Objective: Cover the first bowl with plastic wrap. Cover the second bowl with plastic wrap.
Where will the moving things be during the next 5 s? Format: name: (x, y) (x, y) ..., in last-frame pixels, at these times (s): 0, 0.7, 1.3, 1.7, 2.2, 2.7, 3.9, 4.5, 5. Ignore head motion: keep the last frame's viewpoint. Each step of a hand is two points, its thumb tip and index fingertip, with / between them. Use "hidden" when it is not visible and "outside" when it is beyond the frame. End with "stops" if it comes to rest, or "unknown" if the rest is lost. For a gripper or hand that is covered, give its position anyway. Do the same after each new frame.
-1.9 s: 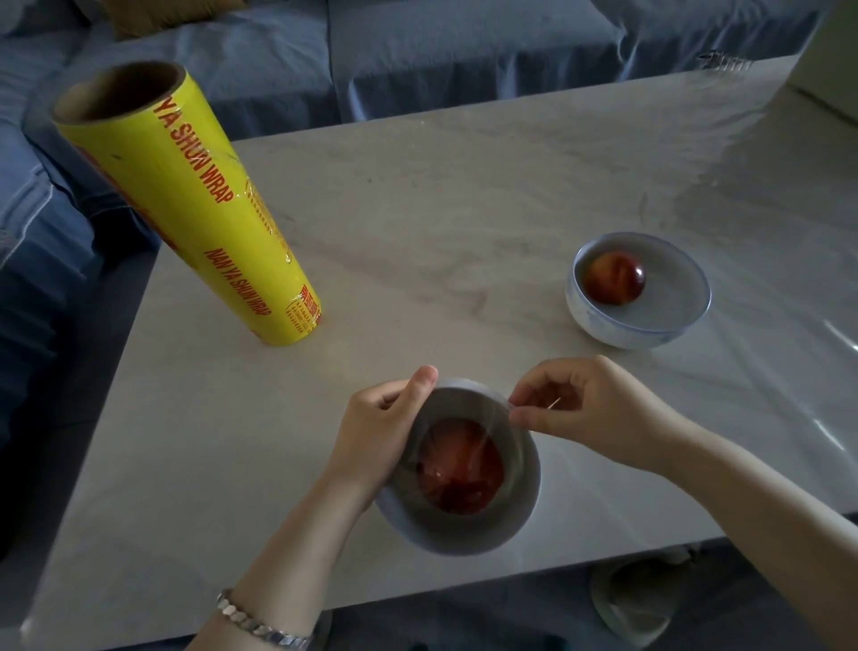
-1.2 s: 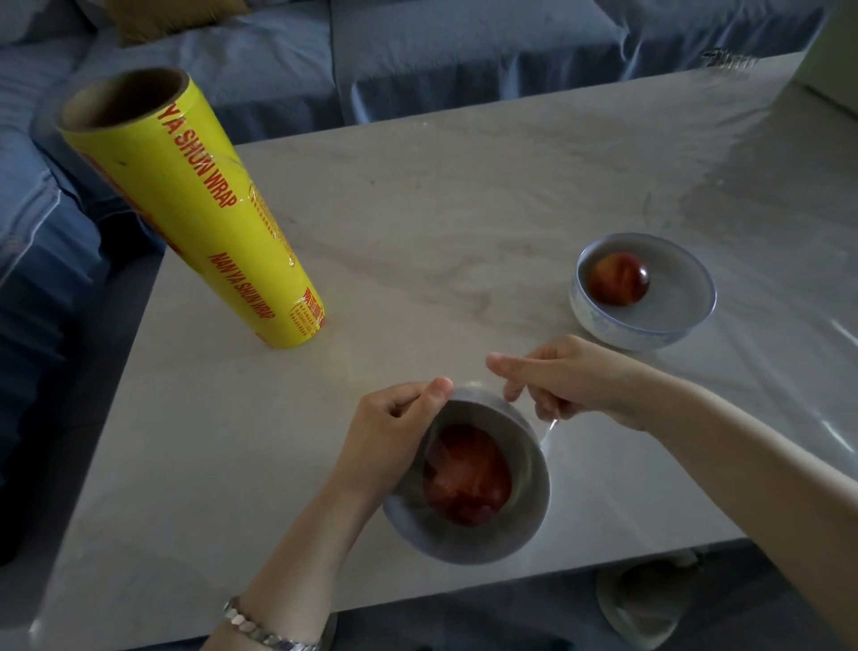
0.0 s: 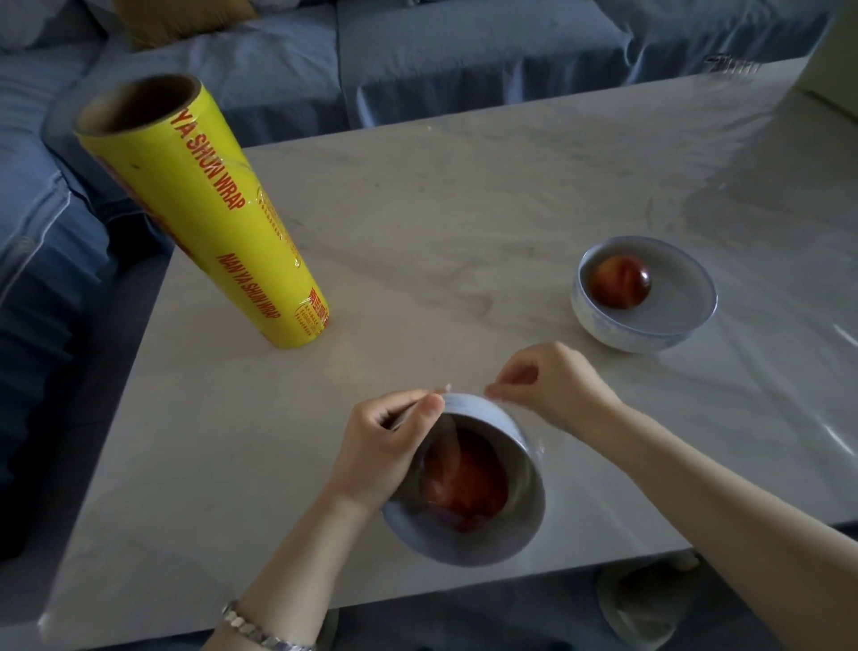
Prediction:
white bowl with dark red fruit: (464, 479) (456, 472) (445, 466) (440, 474) (435, 472) (431, 466) (462, 427) (495, 243) (502, 246)
clear plastic wrap sheet: (468, 459) (457, 458) (449, 453) (443, 459) (436, 457) (431, 454) (461, 422) (495, 234) (502, 237)
left hand: (437, 398)/(452, 398) (416, 379)/(435, 372) (435, 351)/(438, 396) (426, 376)/(438, 400) (419, 382)/(433, 399) (414, 380)/(416, 430) (457, 310)/(416, 363) (407, 389)/(409, 397) (419, 413)/(409, 414)
right hand: (484, 386)/(496, 393) (511, 384)/(486, 416) (473, 416)/(467, 391) (448, 380)/(456, 409) (443, 351)/(450, 372) (495, 344)/(482, 359) (520, 399)/(495, 402) (529, 244)/(515, 268) (623, 333)/(615, 360)

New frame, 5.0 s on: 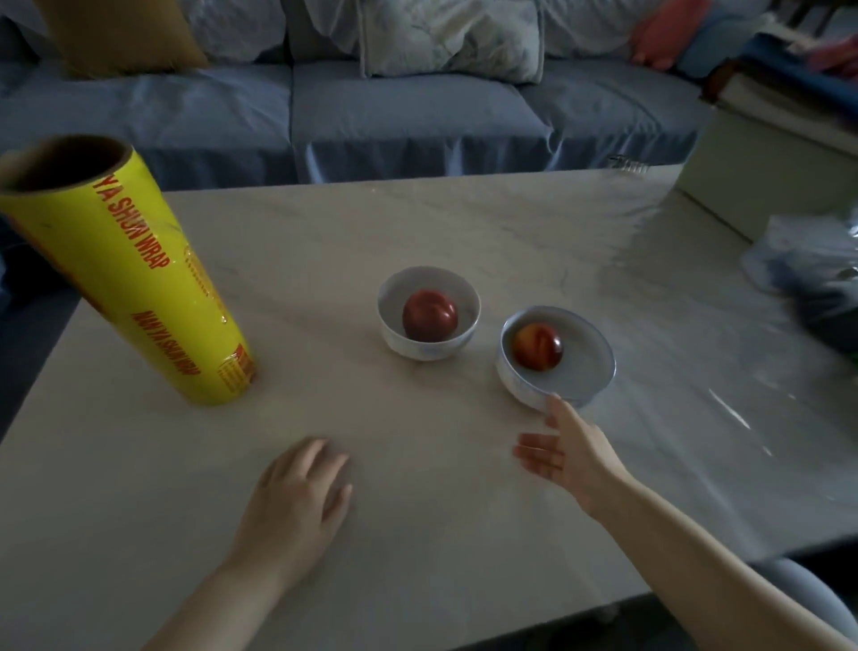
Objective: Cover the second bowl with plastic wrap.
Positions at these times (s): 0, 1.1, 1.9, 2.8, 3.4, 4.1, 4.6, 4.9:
blue-rimmed bowl with nectarine: (556, 358) (388, 468) (403, 476) stops
yellow plastic wrap roll: (141, 275) (141, 275) (133, 348) (294, 493) (291, 502) (328, 490) (367, 470) (335, 462)
clear plastic wrap sheet: hidden hidden hidden hidden (427, 364) (437, 392) (463, 373) (439, 392)
left hand: (346, 476)/(336, 476) (244, 462)/(212, 427) (191, 326)/(98, 277) (331, 487)/(316, 366) (355, 510)/(290, 369) (423, 464)/(319, 326) (398, 471)/(358, 347) (382, 454)/(307, 328)
right hand: (539, 395)/(534, 420) (439, 482)/(434, 436) (296, 398)/(294, 359) (397, 375)/(397, 372) (438, 370)/(435, 398) (402, 416)/(392, 458) (466, 362)/(475, 399) (461, 381)/(458, 409)

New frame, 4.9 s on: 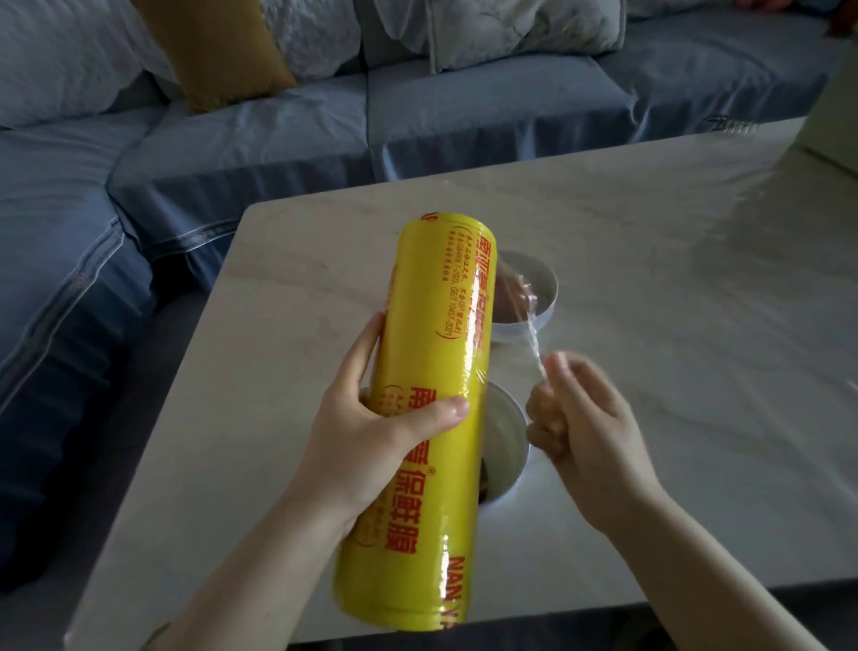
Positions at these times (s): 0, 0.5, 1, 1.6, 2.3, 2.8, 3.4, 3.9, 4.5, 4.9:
yellow plastic wrap roll: (422, 419) (417, 397) (420, 391) (414, 386) (402, 368) (475, 393) (501, 422) (476, 436) (383, 431) (387, 429)
clear plastic wrap sheet: (516, 362) (494, 378) (500, 377) (492, 396) (483, 401) (547, 375) (585, 423) (566, 450) (496, 454) (485, 465)
left hand: (464, 413)/(394, 304) (451, 380)/(397, 299) (446, 368)/(402, 300) (446, 367)/(390, 305) (457, 390)/(370, 267) (536, 419)/(449, 259) (521, 389)/(497, 328) (519, 416)/(467, 329) (443, 429)/(356, 318) (442, 431)/(360, 319)
right hand: (538, 351)/(535, 379) (499, 410)/(486, 429) (508, 392)/(499, 438) (505, 430)/(491, 441) (506, 477)/(509, 491) (548, 388)/(492, 394) (608, 356)/(601, 383) (582, 367)/(577, 403) (557, 397)/(555, 432) (536, 414)/(533, 453)

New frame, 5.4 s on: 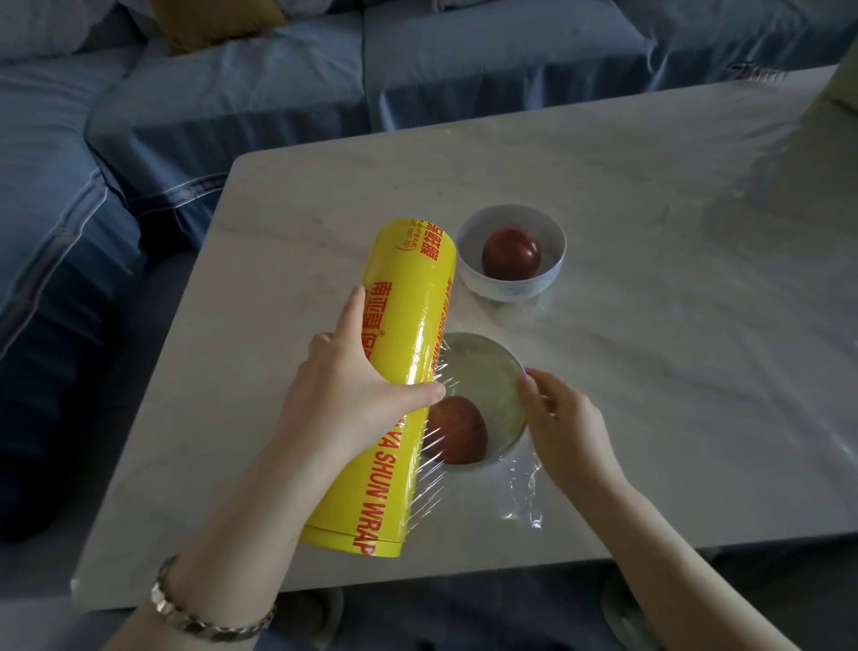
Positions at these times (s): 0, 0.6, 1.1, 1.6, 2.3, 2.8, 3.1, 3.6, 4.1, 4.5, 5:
yellow plastic wrap roll: (385, 388) (361, 395) (348, 426) (357, 429) (347, 439) (353, 442) (352, 442) (343, 445) stops
clear plastic wrap sheet: (483, 427) (475, 427) (483, 421) (489, 415) (496, 416) (494, 420) (492, 419) (485, 412) (491, 414) (486, 415) (482, 410)
left hand: (445, 383)/(361, 276) (409, 360)/(356, 339) (393, 395)/(302, 349) (385, 379)/(323, 350) (391, 394)/(309, 340) (384, 357)/(320, 347) (390, 352)/(310, 309) (378, 353)/(303, 312) (383, 350)/(308, 309) (353, 335)/(305, 310) (346, 334)/(302, 310)
right hand: (528, 373)/(515, 364) (531, 377)/(533, 416) (558, 379)/(560, 411) (397, 434)/(421, 334) (424, 429)/(434, 334) (384, 340)/(402, 308) (387, 343)/(410, 337) (385, 335)/(400, 327) (421, 295)/(408, 294) (373, 387)/(389, 375) (366, 380)/(395, 367)

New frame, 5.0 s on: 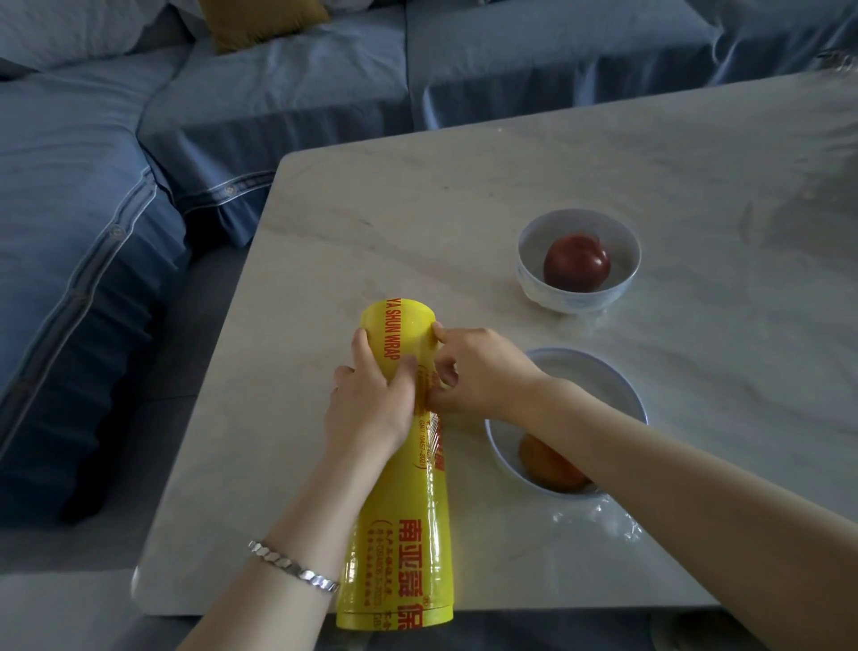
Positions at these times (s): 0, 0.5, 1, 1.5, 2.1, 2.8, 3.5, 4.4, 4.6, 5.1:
yellow plastic wrap roll: (397, 462) (398, 461) (396, 460) (394, 460) (396, 456) (395, 457) (393, 455) (389, 453) (376, 409) (369, 405)
left hand: (406, 345)/(359, 318) (408, 344)/(360, 319) (405, 348)/(358, 323) (400, 347)/(355, 322) (432, 388)/(362, 342) (415, 386)/(351, 349) (423, 400)/(357, 371) (415, 402)/(357, 368) (399, 361)/(338, 335) (392, 357)/(332, 338)
right hand: (426, 394)/(459, 384) (444, 319)/(439, 327) (435, 430)/(450, 424) (434, 374)/(444, 387) (432, 475)/(460, 469) (453, 394)/(443, 399) (422, 540)/(447, 517) (432, 467)/(437, 494) (395, 481)/(414, 476) (376, 480)/(422, 482)

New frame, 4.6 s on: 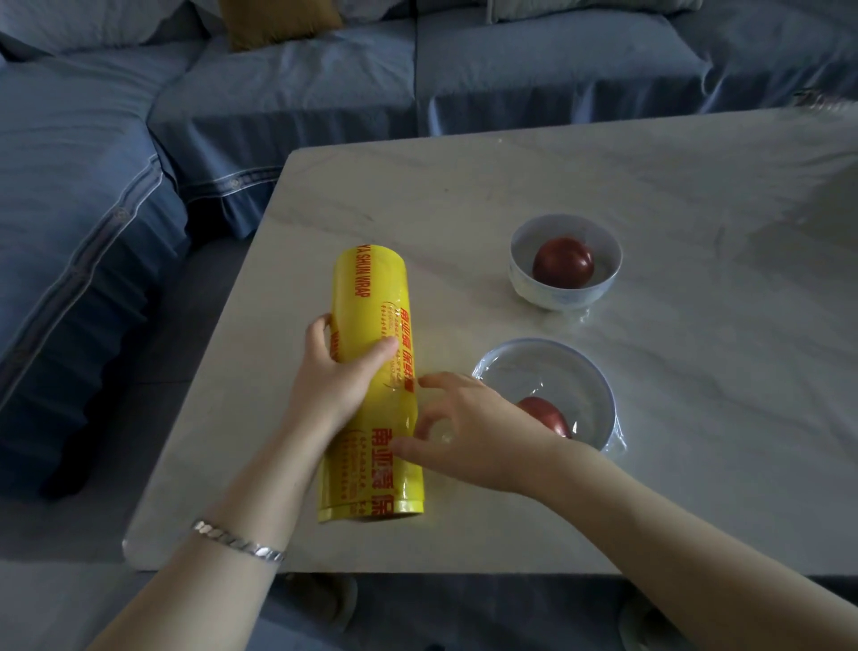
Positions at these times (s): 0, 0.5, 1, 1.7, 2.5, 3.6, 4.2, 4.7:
yellow plastic wrap roll: (371, 383) (364, 381) (372, 379) (365, 381) (365, 381) (361, 383) (316, 189) (314, 203)
left hand: (396, 338)/(339, 313) (389, 336)/(333, 318) (394, 334)/(333, 312) (386, 334)/(328, 315) (386, 333)/(330, 315) (382, 333)/(333, 316) (368, 203)/(276, 176) (368, 277)/(281, 260)
right hand: (387, 440)/(404, 441) (369, 441)/(410, 450) (391, 444)/(424, 447) (418, 416)/(446, 426) (508, 371)/(528, 412) (590, 354)/(580, 353) (583, 372)/(572, 394) (591, 358)/(574, 371)

